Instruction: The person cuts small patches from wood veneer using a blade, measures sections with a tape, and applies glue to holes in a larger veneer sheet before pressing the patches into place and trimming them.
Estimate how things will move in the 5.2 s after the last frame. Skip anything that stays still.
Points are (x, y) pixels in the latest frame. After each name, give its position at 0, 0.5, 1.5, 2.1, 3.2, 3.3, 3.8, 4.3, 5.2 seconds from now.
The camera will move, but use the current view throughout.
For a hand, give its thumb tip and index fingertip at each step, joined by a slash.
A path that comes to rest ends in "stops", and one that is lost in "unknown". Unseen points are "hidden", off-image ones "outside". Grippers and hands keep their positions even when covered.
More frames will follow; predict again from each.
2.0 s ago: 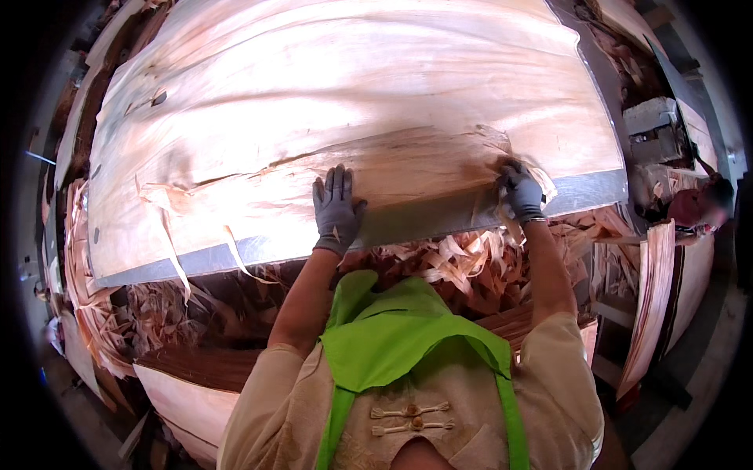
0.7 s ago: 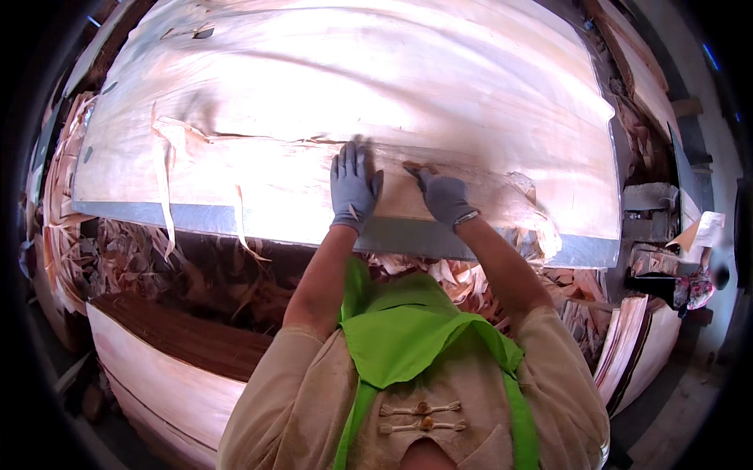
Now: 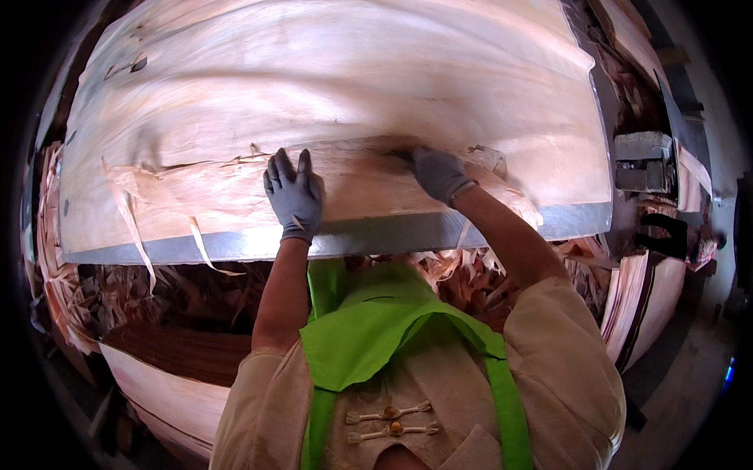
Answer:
small dark cutting blade: (404, 155) (494, 233) (342, 185) (446, 194) (388, 151) (391, 152) (396, 156) (375, 145) (85, 224)
ragged veneer strip: (306, 186) (306, 186) (306, 186) (306, 186) (306, 186) (306, 186) (167, 180) hidden hidden
left hand: (312, 175)/(307, 150) (313, 173)/(305, 147) (314, 178)/(299, 149) (326, 185)/(329, 163) (256, 192)/(224, 178) (232, 194)/(195, 190) (111, 180)/(116, 172) unknown
right hand: (418, 160)/(420, 155) (496, 245)/(501, 230) (343, 202)/(348, 192) (435, 215)/(439, 193) (385, 173)/(391, 170) (386, 173)/(392, 169) (396, 178)/(404, 173) (368, 170)/(374, 155) (91, 246)/(82, 226)

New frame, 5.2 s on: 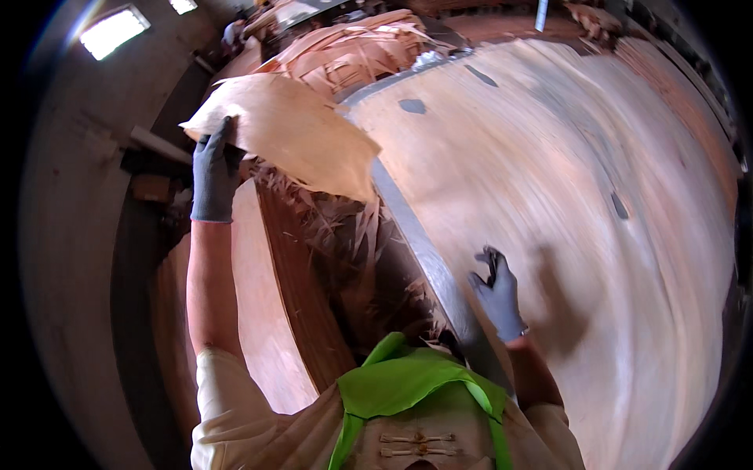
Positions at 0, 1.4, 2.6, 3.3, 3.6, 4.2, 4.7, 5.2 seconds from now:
small dark cutting blade: (491, 260) (456, 136) (418, 108) (430, 137) (404, 100) (404, 127) (461, 156) (469, 143)
ragged veneer strip: (288, 132) (393, 106) (396, 100) stops
left hand: (226, 125)/(230, 116) (375, 81)/(372, 80) (389, 107)/(399, 96) (395, 107)/(401, 99) (396, 105)/(401, 92) (395, 117)/(406, 104) stops
right hand: (465, 279)/(484, 251) (451, 145)/(458, 146) (423, 111)/(427, 113) (421, 140)/(431, 138) (402, 102)/(406, 106) (406, 132)/(410, 133) (468, 158)/(470, 159) (467, 147)/(475, 145)

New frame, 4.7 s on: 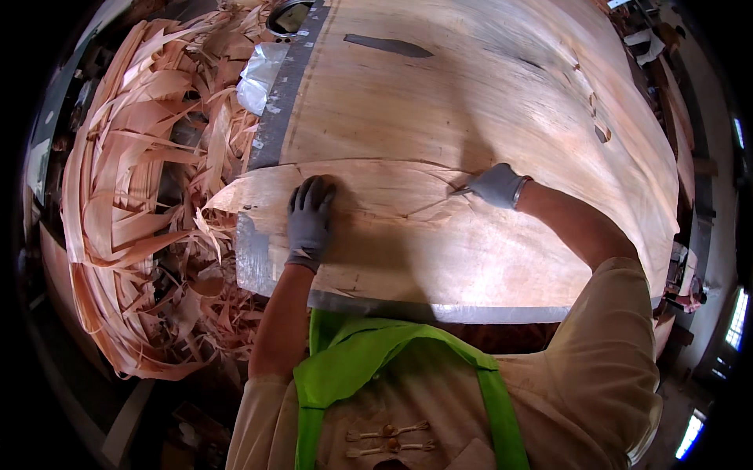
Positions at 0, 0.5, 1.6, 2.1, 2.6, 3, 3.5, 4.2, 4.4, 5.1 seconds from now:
small dark cutting blade: (462, 189) (461, 167) (394, 184) (385, 178) (390, 174) (573, 160) hidden (619, 132) (556, 219) (576, 410)
ragged veneer strip: (347, 190) (347, 190) (296, 193) (243, 200) (184, 294) hidden hidden hidden hidden hidden
long white tape strip: (644, 4) (644, 4) (644, 4) (644, 4) (644, 4) (644, 4) (644, 4) (613, 53) (609, 122) (558, 350)
left hand: (327, 213)/(335, 186) (325, 207)/(334, 182) (403, 153)/(401, 143) (289, 200)/(287, 195) (187, 332)/(188, 331) (209, 343)/(205, 337) (156, 300)/(136, 288) unknown
right hand: (479, 190)/(477, 187) (466, 176)/(471, 164) (404, 192)/(402, 180) (400, 192)/(399, 179) (399, 185)/(403, 179) (553, 162)/(550, 165) outside/(653, 1) (604, 127)/(585, 143) (546, 222)/(532, 224) (582, 378)/(601, 371)

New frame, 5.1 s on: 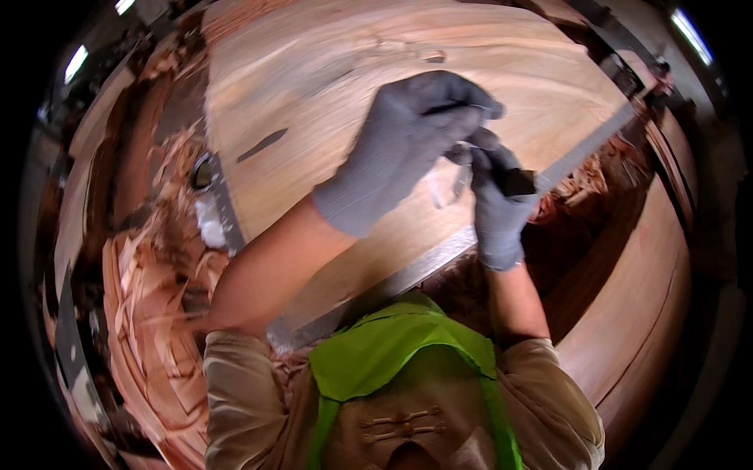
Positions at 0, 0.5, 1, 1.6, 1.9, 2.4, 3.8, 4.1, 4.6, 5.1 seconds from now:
small dark cutting blade: (513, 181) (420, 185) (382, 186) (296, 234) (297, 252) (359, 225) (345, 201) (336, 224) (482, 247) (567, 239)
long white tape strip: (461, 176) (399, 209) (390, 237) (308, 278) (322, 309) (354, 293) (332, 253) (327, 265) (463, 238) (572, 221)
left hand: (469, 111)/(479, 110) (329, 206)/(335, 198) (353, 206)/(361, 195) (262, 261)/(259, 238) (284, 264)/(287, 251) (324, 252)/(334, 229) (317, 225)/(326, 209) (315, 223)/(326, 208) (444, 245)/(452, 241) (568, 223)/(568, 224)
right hand: (466, 158)/(470, 138) (408, 203)/(409, 208) (372, 201)/(375, 209) (290, 250)/(293, 255) (288, 266)/(291, 266) (349, 240)/(351, 244) (337, 213)/(338, 220) (330, 242)/(331, 248) (466, 254)/(461, 255) (564, 244)/(561, 243)

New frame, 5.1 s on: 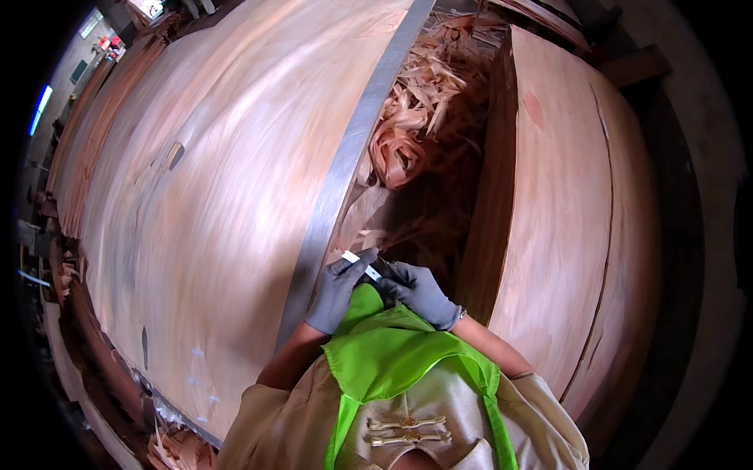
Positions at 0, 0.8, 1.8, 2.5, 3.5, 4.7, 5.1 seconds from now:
small dark cutting blade: (387, 270) (401, 74) (379, 64) (407, 52) (389, 26) (405, 23) (422, 35)
long white tape strip: (362, 266) (398, 90) (379, 72) (399, 60) (388, 31) (406, 31) (418, 38)
left hand: (365, 264)/(375, 254) (312, 125)/(309, 119) (355, 59)/(361, 50) (384, 54)/(387, 47) (369, 39)/(373, 30) (394, 30)/(397, 23) (375, 23)/(376, 20)
right hand: (383, 284)/(383, 281) (393, 82)/(397, 87) (375, 65)/(372, 67) (399, 59)/(395, 61) (383, 31)/(385, 35) (402, 29)/(401, 30) (419, 38)/(416, 40)

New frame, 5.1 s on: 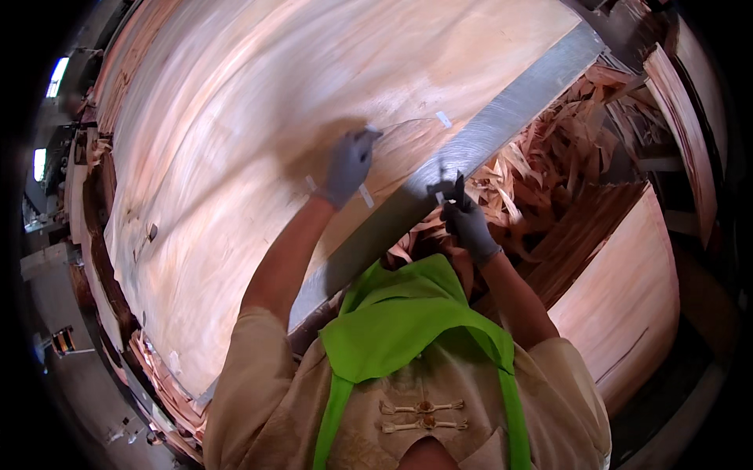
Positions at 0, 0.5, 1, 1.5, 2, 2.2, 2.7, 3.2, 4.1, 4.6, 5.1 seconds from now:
small dark cutting blade: (459, 188) (396, 167) (387, 229) (371, 229) (458, 124) (471, 115) (500, 99) (519, 70) (521, 32) (550, 97) hidden
large pale veneer sheet: (241, 153) (241, 153) (241, 153) (232, 143) (228, 144) (231, 139) (255, 158) (245, 182) (239, 189) (244, 182) (275, 196)
long white tape strip: (441, 200) (387, 187) (384, 183) hidden hidden hidden hidden hidden hidden hidden hidden
small veneer offcut: hidden hidden hidden hidden (427, 125) (451, 147) (500, 195) hidden hidden hidden hidden
left hand: (370, 149)/(381, 135) (369, 199)/(382, 179) (330, 254)/(316, 227) (292, 250)/(291, 244) (280, 258)/(281, 251) (287, 262)/(289, 254) (298, 277)/(286, 264) (258, 322)/(266, 316) (246, 323)/(247, 312) (248, 360)/(246, 356) (308, 372)/(308, 364)
right hand: (444, 201)/(441, 194) (387, 180)/(399, 175) (379, 241)/(375, 238) (366, 241)/(364, 224) (441, 117)/(436, 127) (500, 144)/(502, 139) (495, 91)/(490, 92) (496, 64)/(489, 70) (504, 22)/(497, 35) (530, 91)/(517, 94) (544, 131)/(537, 126)

